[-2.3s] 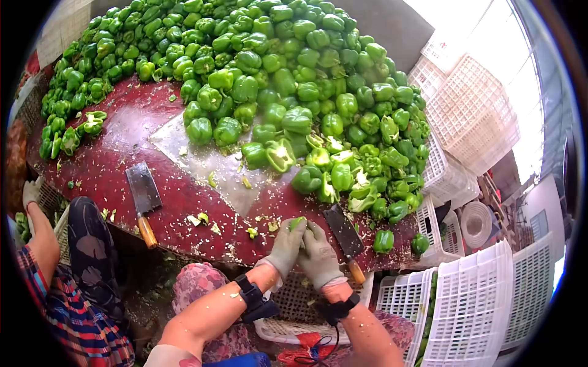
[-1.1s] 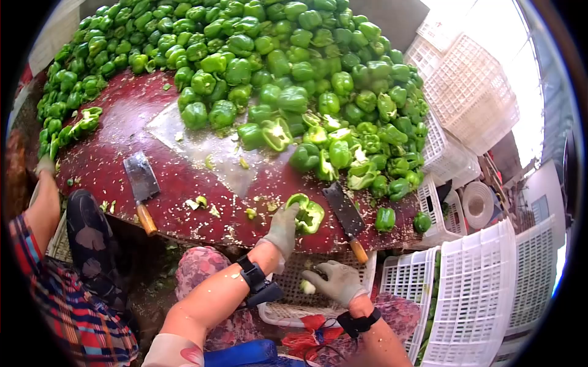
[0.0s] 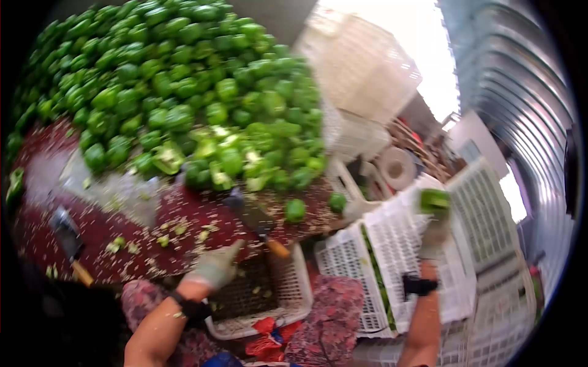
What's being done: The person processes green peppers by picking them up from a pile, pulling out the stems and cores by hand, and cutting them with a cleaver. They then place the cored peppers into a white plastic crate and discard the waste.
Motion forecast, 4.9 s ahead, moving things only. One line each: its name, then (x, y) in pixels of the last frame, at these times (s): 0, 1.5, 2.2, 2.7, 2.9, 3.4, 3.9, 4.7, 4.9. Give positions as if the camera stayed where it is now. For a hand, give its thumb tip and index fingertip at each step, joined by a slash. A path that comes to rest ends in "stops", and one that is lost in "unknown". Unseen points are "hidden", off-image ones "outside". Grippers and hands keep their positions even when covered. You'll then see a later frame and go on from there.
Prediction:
green pepper half: (258, 179) (250, 245) (264, 240) (457, 187) (445, 218) hidden hidden hidden hidden
narrow green pepper half: (231, 161) (231, 161) (231, 161) (231, 161) (231, 161) (230, 165) (240, 230) (260, 259) (258, 250)
left hand: (236, 265)/(241, 242) (260, 261)/(252, 242) (248, 262)/(243, 254) (250, 250)/(251, 243) (245, 245)/(246, 240) (218, 228)/(215, 219) (243, 243)/(238, 219) (259, 277)/(255, 257) (257, 267)/(252, 248)
right hand: (423, 212)/(432, 199) (257, 227)/(243, 225) (261, 229)/(262, 215) (444, 185)/(460, 177) (355, 173)/(366, 155) (230, 171)/(238, 165) (244, 231)/(241, 218) (247, 239)/(236, 235) (250, 237)/(243, 233)

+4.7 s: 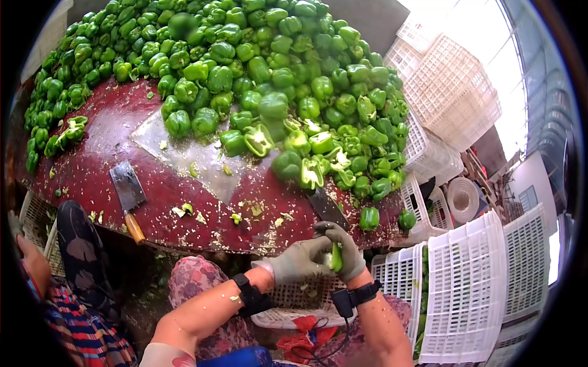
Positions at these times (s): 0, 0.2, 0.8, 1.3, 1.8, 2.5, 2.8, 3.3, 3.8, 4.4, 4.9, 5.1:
green pepper half with white core: (311, 173) (311, 173) (311, 173) (302, 170) (285, 215) (320, 235) (327, 234) (495, 245) hidden hidden hidden hidden
left hand: (334, 274)/(334, 253) (333, 264)/(332, 245) (316, 268)/(314, 252) (303, 242)/(296, 233) (290, 238)/(292, 220) (327, 254)/(323, 235) (330, 253)/(324, 236) (305, 280)/(302, 268) (307, 276)/(310, 260) (314, 260)/(322, 244) (308, 244)/(312, 233) (316, 249)/(321, 237)
right hand: (330, 234)/(319, 228) (334, 234)/(327, 228) (513, 215)/(526, 214) (298, 187)/(305, 169) (296, 232)/(304, 214) (334, 225)/(317, 218) (340, 227)/(333, 217) (525, 233)/(531, 228) (444, 242)/(448, 230) (355, 261)/(356, 256) (349, 245)/(352, 240) (339, 244)/(342, 237)

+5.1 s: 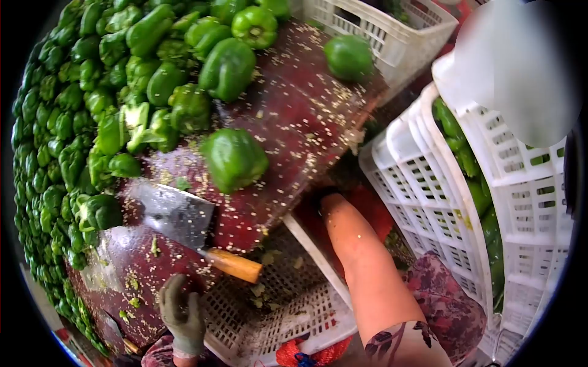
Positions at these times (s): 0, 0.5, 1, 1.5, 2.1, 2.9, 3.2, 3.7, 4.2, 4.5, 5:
small green pepper half: (124, 166) (124, 166) (124, 166) (121, 166) (127, 302) (159, 327) hidden hidden hidden hidden hidden
split green pepper with white core: (145, 128) (145, 128) (145, 128) (145, 128) (145, 128) (145, 128) (145, 128) (145, 128) (133, 126) (105, 185) (115, 285)
left hand: (192, 296)/(181, 277) outside/(183, 356) outside (132, 344)/(123, 328) (136, 334)/(104, 311) (150, 349)/(138, 334) (208, 349)/(202, 331) (192, 339)/(185, 322) (186, 333)/(180, 318) (129, 312)/(112, 281) (125, 323)/(90, 295)
right hand: (294, 177)/(292, 161) (339, 234)/(343, 222) unknown

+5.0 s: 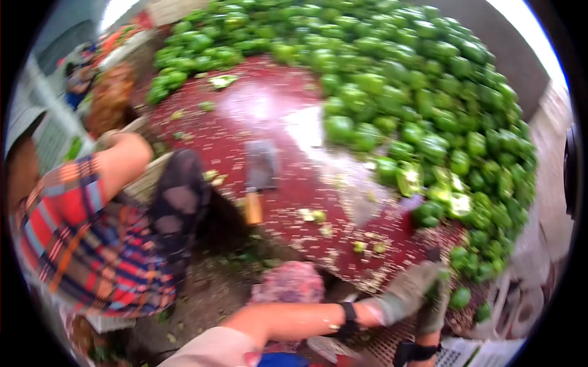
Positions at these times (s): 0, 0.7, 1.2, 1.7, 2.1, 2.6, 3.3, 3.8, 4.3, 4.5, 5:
split green pepper with white core: (439, 280) (426, 318) (416, 338) (383, 353) outside hidden hidden hidden hidden hidden hidden
left hand: (425, 295)/(436, 262) (397, 339)/(412, 322) (378, 338)/(384, 326) (397, 343)/(401, 337) (390, 322)/(391, 317) (391, 347)/(397, 333) (413, 308)/(412, 294) (398, 353)/(424, 331) (371, 364)/(394, 343) (387, 360)/(406, 340) (370, 348)/(381, 335)
right hand: (442, 280)/(439, 266) (427, 310)/(425, 300) (435, 332)/(422, 329) (378, 357)/(398, 332) outside/(450, 359) unknown

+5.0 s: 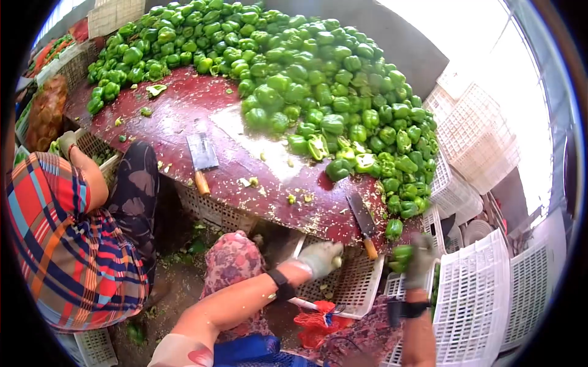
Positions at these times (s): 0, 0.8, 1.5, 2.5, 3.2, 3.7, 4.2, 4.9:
hollow green pepper half: (317, 147) (317, 146) (356, 200) (372, 221) (511, 254) hidden hidden hidden
large green pepper half: (366, 163) (366, 163) (366, 163) (366, 163) (366, 163) (365, 162) (380, 186) (356, 230)
left hand: (336, 266)/(339, 254) (335, 192)/(331, 180) (363, 206)/(359, 202) (370, 238)/(368, 224) (347, 265)/(351, 256) (343, 231)/(345, 220) (357, 200)/(343, 183) (355, 249)/(361, 225)
right hand: (419, 239)/(420, 238) (316, 164)/(321, 154) (366, 206)/(361, 193) (375, 200)/(367, 206) (521, 230)/(526, 229) (363, 176)/(367, 161) (390, 192)/(379, 188) (373, 216)/(352, 213)

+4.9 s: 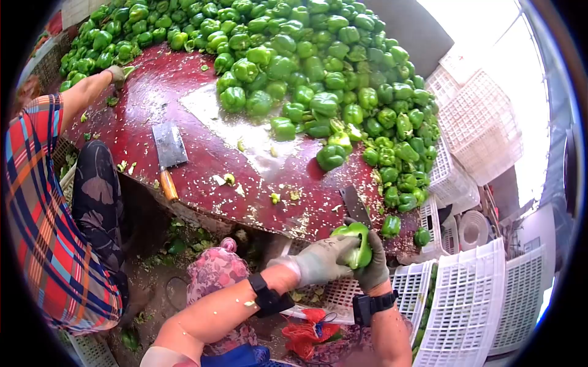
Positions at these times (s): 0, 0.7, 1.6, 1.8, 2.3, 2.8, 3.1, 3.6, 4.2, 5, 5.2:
large green pepper half: (354, 245) (359, 283) hidden hidden hidden hidden hidden hidden hidden hidden hidden
dark green whole pepper: (331, 157) (331, 157) (330, 156) (330, 160) (302, 192) stops
yellow-green pepper: (340, 142) (340, 142) (340, 142) (339, 139) (316, 167) stops
light green pepper slice: hidden hidden (338, 124) (338, 124) (338, 124) (340, 129) (320, 149) stops
small pepper piece with white core: hidden hidden (355, 131) (355, 131) (355, 131) (349, 131) (345, 167) (333, 191) (350, 210) (358, 232) (374, 254)
small green pepper piece: hidden hidden hidden hidden (346, 133) (337, 142) (337, 178) (335, 202) (321, 211) stops
left hand: (352, 271)/(360, 240) (349, 258)/(349, 234) (348, 234)/(342, 220) (346, 218)/(340, 207) (346, 214)/(340, 205) (341, 216)/(333, 210) (344, 222)/(336, 215) (338, 215)/(332, 206) (354, 221)/(348, 200) (357, 242)/(351, 230) (346, 251)/(340, 237)
right hand: (375, 232)/(349, 223) (381, 272)/(379, 257) (340, 153)/(353, 144) (343, 140)/(352, 138) (329, 150)/(334, 149) (341, 140)/(343, 137) (345, 179)/(347, 173) (339, 181)/(342, 180) (355, 197)/(354, 191) (371, 220)/(357, 218) (393, 238)/(391, 235)

